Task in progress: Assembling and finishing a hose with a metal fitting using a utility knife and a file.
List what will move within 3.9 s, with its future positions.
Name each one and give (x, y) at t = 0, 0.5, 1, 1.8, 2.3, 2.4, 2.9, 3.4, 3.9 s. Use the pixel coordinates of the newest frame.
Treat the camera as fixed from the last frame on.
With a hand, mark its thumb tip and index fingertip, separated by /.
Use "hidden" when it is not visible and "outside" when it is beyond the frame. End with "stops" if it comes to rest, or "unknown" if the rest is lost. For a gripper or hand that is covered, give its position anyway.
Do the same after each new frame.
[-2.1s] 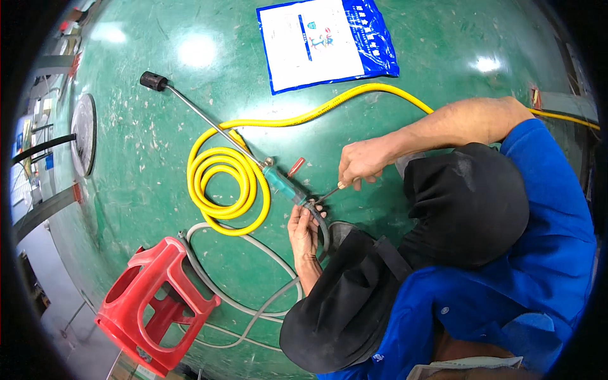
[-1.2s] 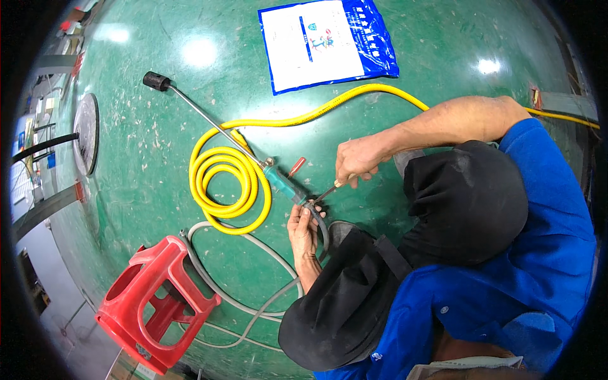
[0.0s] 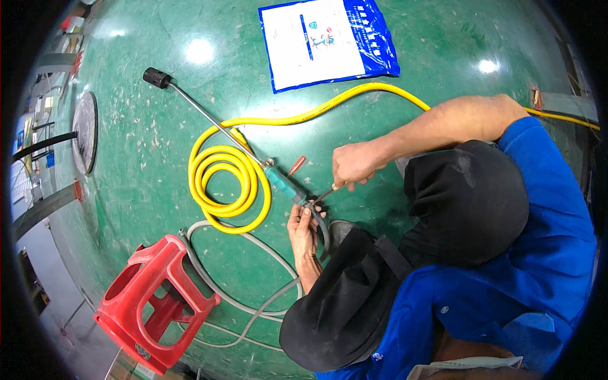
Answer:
gas torch with green handle: (261, 165) (262, 165) (262, 165) (260, 164) (253, 168) (239, 178) (233, 181) (242, 174) (237, 158)
gray rubber hose: (285, 264) (285, 264) (285, 264) (288, 270) (290, 274) (270, 309) (270, 308) (270, 297) (274, 290)
wooden-handled flat blade: (332, 189) (327, 189) (329, 188) (325, 191) (327, 182) (328, 179) (335, 174) (345, 170) (345, 170)
left hand: (307, 208)/(308, 201) (306, 208)/(307, 201) (306, 206)/(307, 201) (304, 206)/(305, 200) (293, 210)/(295, 207) (278, 220)/(280, 219) (273, 225)/(275, 221) (282, 236)/(294, 238) (300, 218)/(296, 227)
right hand: (339, 186)/(348, 186) (341, 188)/(343, 181) (343, 187)/(346, 183) (344, 186)/(340, 181) (340, 181)/(336, 174) (342, 177)/(338, 171) (351, 167)/(344, 164) (218, 171)/(235, 165) (203, 120)/(216, 136)

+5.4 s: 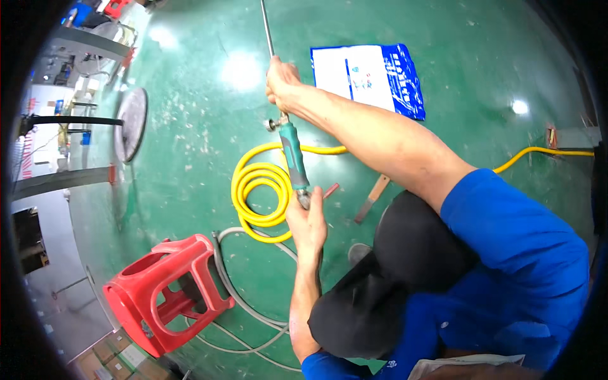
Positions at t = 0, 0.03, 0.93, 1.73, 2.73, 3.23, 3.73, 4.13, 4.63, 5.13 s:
gas torch with green handle: (283, 114) (274, 109) (304, 64) (313, 73) (316, 60) stops
gray rubber hose: (266, 321) (261, 324) (240, 336) (273, 278) (269, 284) (273, 299) (291, 291) (286, 304) (289, 302) (242, 331)
coiled yellow hose: (263, 195) (263, 195) (263, 195) (263, 195) (254, 191) (295, 177) (291, 161) (297, 162) (291, 155) (291, 155)
left hand: (312, 190)/(309, 201) (304, 184)/(303, 195) (272, 269)/(264, 253) (226, 351)/(216, 343) (203, 326)/(206, 297) (210, 337)/(224, 308) (211, 288)/(232, 266) (230, 277)/(233, 252) (253, 262)/(222, 249) (297, 270)/(274, 265)
right hand: (275, 55)/(266, 77) (269, 46)/(260, 67) (290, 23)/(289, 33) (288, 73)/(289, 70) (233, 136)/(233, 128) (224, 232)/(214, 223) (245, 237)/(230, 228) (264, 196)/(252, 185) (256, 272)/(251, 242) (299, 279)/(309, 260)

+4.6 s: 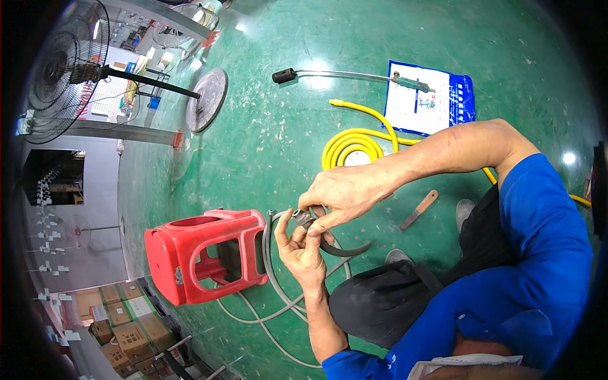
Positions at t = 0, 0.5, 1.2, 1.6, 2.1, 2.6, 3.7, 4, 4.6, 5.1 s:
gray rubber hose: (334, 268) (285, 285) (325, 257) (307, 265) (303, 275) (324, 272) (303, 281) (302, 281) (294, 288) (296, 290)
wooden-handled flat blade: (419, 210) (419, 210) (419, 210) (419, 210) (419, 210) (419, 210) (419, 210) (419, 210) (414, 214) (387, 222)
metal hose clamp with blue tab: hidden hidden hidden hidden hidden (269, 219) (325, 226) (328, 229) (297, 240) (304, 237)
left hand: (316, 227)/(291, 212) (347, 244)/(330, 236) (369, 280)/(367, 267) (355, 241)/(365, 247) (355, 281)/(359, 283) (275, 222)/(260, 219) (334, 228)/(328, 214) (329, 233)/(336, 217) (292, 245)/(298, 230) (300, 242)/(306, 225)
right hand: (318, 233)/(317, 212) (350, 247)/(359, 238) (377, 277)/(378, 260) (353, 239)/(373, 237) (375, 218)/(382, 213) (422, 208)/(421, 200) (379, 222)/(380, 217) (386, 223)/(383, 218) (424, 211)/(421, 206) (401, 224)/(401, 226)

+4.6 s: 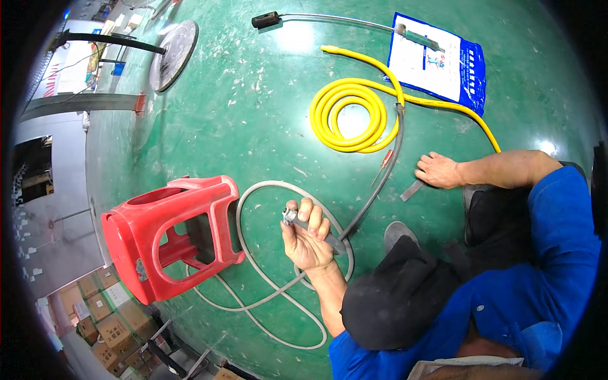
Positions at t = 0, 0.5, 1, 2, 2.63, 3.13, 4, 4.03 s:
gray rubber hose: (290, 284) (293, 287) (307, 279) (308, 280) (308, 280) (307, 278) stops
wooden-handled flat blade: (420, 182) (409, 193) (409, 183) (414, 187) (413, 181) (406, 188) (410, 180) (410, 180)
metal hose clamp with blue tab: (289, 218) (298, 212) (327, 206) (333, 210) (318, 213) (323, 208) (333, 203) (334, 203)
left hand: (281, 224)/(290, 203) (293, 220)/(300, 195) (328, 210)/(322, 186) (336, 213)/(332, 190) (317, 219)/(321, 192) (321, 214)/(324, 189) (334, 205)/(328, 185) (335, 205)/(329, 185)
right hand: (428, 180)/(425, 174) (421, 196)/(417, 197) (419, 185)/(401, 184) (422, 193)/(400, 188) (418, 191)/(396, 184) (414, 194)/(392, 193) (418, 191)/(396, 183) (419, 191)/(397, 181)

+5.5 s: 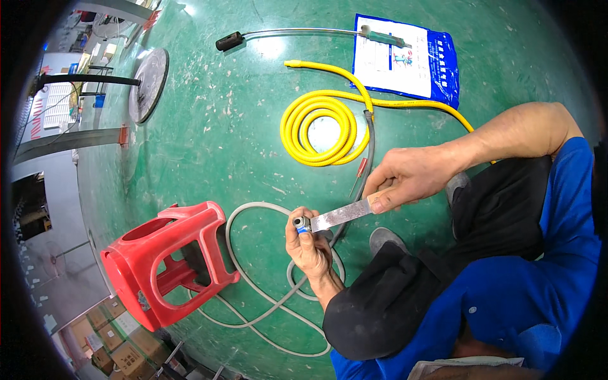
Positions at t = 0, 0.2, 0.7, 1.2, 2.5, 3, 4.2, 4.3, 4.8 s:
wooden-handled flat blade: (365, 206) (367, 207) (370, 205) (366, 215) (372, 213) (374, 210) (377, 209) (375, 197) (377, 203)
metal hose clamp with blue tab: (302, 229) (303, 230) (308, 230) (291, 237) (307, 236) (312, 235) (320, 230) stops
left hand: (302, 233)/(297, 210) (305, 235)/(299, 211) (314, 236)/(303, 211) (290, 243)/(291, 219) (313, 243)/(299, 220) (317, 239)/(301, 220) (328, 233)/(312, 213) stops
right hand: (375, 211)/(377, 208) (376, 212)/(383, 214) (384, 216)/(369, 200) (383, 222)/(370, 207) (390, 223)/(375, 206) (394, 215)/(375, 207) (383, 213)/(396, 207) (384, 207)/(392, 192) (387, 211)/(390, 203)

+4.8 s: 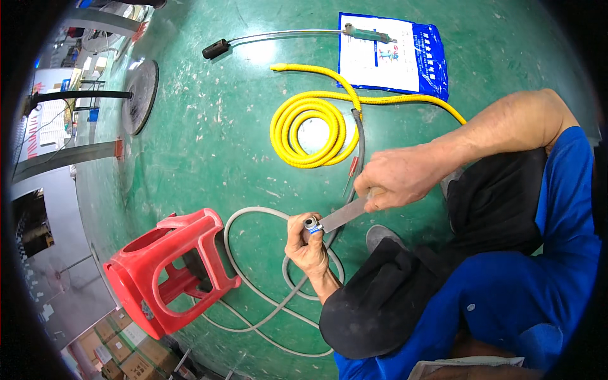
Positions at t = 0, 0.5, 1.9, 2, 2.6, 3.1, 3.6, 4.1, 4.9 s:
gray rubber hose: (289, 298) (286, 296) (311, 287) (311, 287) (317, 277) (306, 306) (321, 235) (314, 217) (314, 217)
coiled yellow hose: (311, 128) (311, 128) (311, 128) (311, 128) (311, 128) (311, 128) (311, 128) (317, 125) (325, 118)
wooden-handled flat blade: (364, 202) (358, 191) (400, 164) stops
metal hose clamp with blue tab: (314, 229) (287, 239) (362, 220) (361, 218) (412, 149) (408, 133) (408, 114) (350, 96) (364, 184)
left hand: (320, 231)/(307, 215) (290, 243)/(278, 220) (366, 225)/(350, 221) (364, 225)/(348, 221) (298, 216)/(288, 221) (354, 188)/(339, 183) (274, 212)/(273, 216) (280, 149)/(273, 151) (337, 62)/(342, 68)
right hand: (376, 210)/(380, 202) (371, 191)/(378, 183) (372, 230)/(377, 215) (370, 230)/(376, 214) (413, 157)/(412, 158) (406, 139)/(401, 139) (408, 119)/(404, 118) (347, 101)/(345, 99) (367, 192)/(361, 185)

